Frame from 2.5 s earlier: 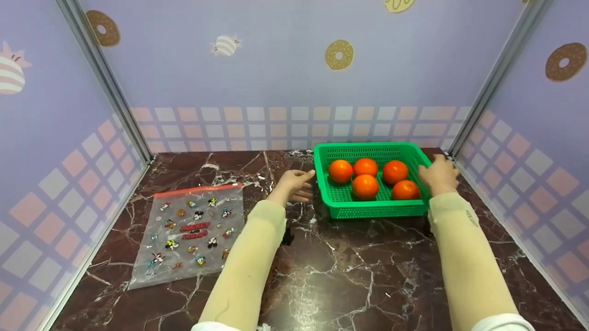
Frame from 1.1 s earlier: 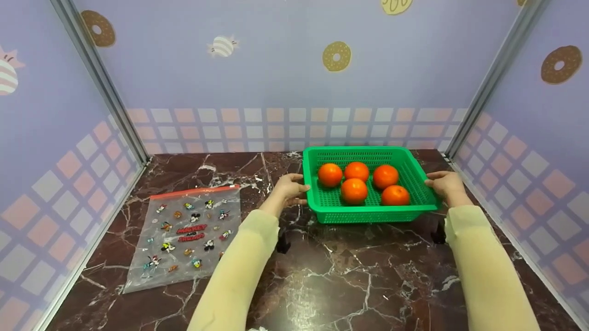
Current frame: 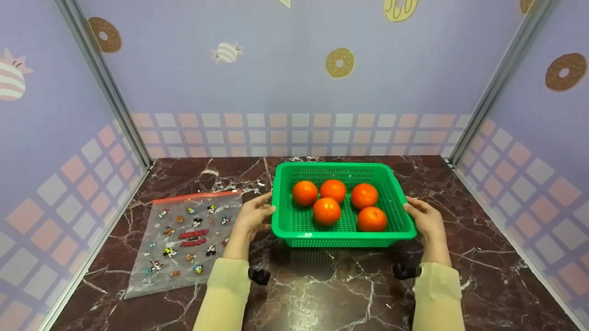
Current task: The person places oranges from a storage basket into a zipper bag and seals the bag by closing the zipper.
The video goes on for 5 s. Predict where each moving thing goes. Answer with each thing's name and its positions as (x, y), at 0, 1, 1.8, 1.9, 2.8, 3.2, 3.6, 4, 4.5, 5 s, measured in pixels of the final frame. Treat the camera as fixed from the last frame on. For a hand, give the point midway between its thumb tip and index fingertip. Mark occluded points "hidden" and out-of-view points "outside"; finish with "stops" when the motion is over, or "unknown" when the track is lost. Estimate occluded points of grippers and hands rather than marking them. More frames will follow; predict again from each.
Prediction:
green plastic basket: (342, 204) (331, 207) stops
orange: (372, 220) (362, 222) stops
orange: (333, 191) (327, 196) (320, 195) stops
left hand: (272, 197) (259, 201) (215, 208) (211, 215) (214, 230) (211, 219) (208, 234) (212, 224) (241, 226) (234, 228)
right hand: (401, 197) (390, 198) stops

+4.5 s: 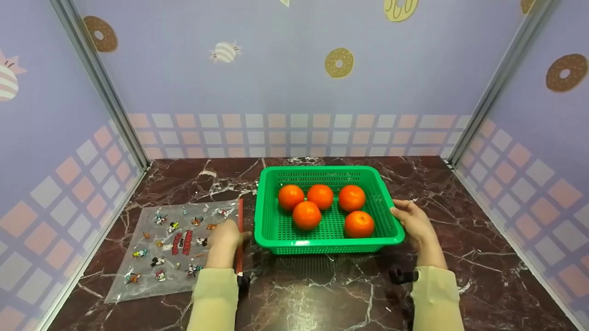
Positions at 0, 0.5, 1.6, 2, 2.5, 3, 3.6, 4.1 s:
clear cartoon-print zipper bag: (181, 247) (182, 246) (190, 236) (200, 231) (203, 229) (205, 230) (216, 226) (225, 216)
left hand: (239, 229) (232, 231) (222, 202) (227, 196) (232, 195) (236, 196) (239, 196) (210, 187)
right hand: (387, 200) (387, 201) (387, 200) (392, 194) (322, 200) (257, 206) (257, 208) (288, 209)

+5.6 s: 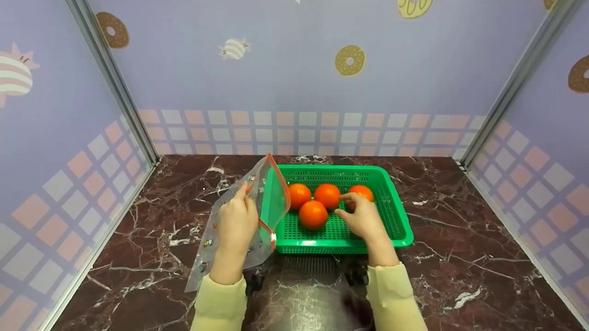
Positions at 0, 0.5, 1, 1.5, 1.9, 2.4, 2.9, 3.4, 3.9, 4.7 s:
orange: (367, 226) (367, 226) (365, 225) (364, 225) (361, 221) (349, 209) (333, 199) (308, 195) (289, 203) (279, 215)
left hand: (243, 184) (244, 185) (244, 185) (244, 185) (244, 185) (245, 185) (245, 185) (253, 187) stops
right hand: (334, 200) (352, 207) (354, 215) (357, 217) (355, 212) (345, 199) (332, 190) (308, 188) (286, 199) (298, 205)

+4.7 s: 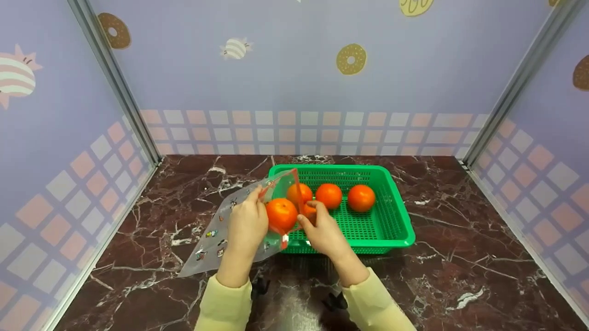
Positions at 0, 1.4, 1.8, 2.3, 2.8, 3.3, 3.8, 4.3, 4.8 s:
left hand: (257, 189) (227, 184) (230, 185) (232, 184) stops
right hand: (299, 205) (289, 205) (291, 204) (303, 201) (322, 188) (333, 179) (344, 183) (348, 189) (350, 190)

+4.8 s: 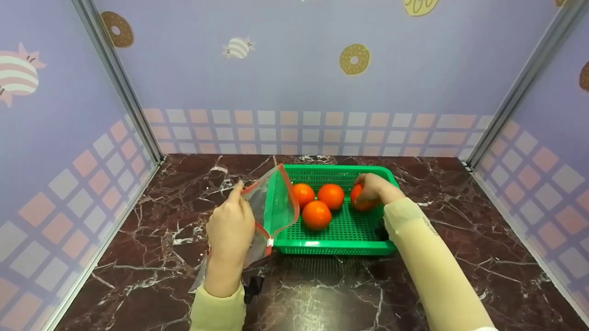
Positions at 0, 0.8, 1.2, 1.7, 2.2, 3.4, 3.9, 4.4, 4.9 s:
orange: (364, 197) (339, 177) (319, 181) (290, 192) (265, 204) (245, 233) stops
right hand: (352, 190) (331, 170) (311, 175) (281, 188) (257, 199) (286, 174) (305, 171) (318, 175) (323, 184)

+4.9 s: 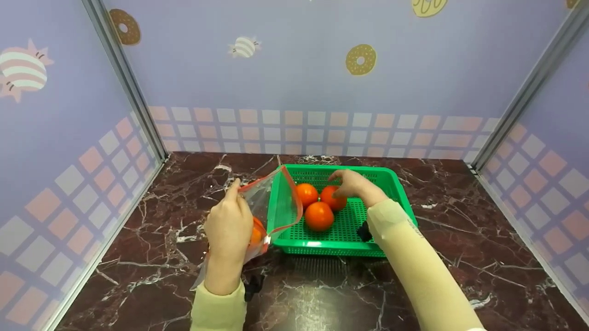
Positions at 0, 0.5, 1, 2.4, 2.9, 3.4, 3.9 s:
orange: (333, 198) (333, 197) (335, 196) (322, 170) (295, 184) (273, 200) (264, 210)
right hand: (327, 185) (327, 189) (328, 188) (319, 162) (289, 179) (267, 201) (272, 191)

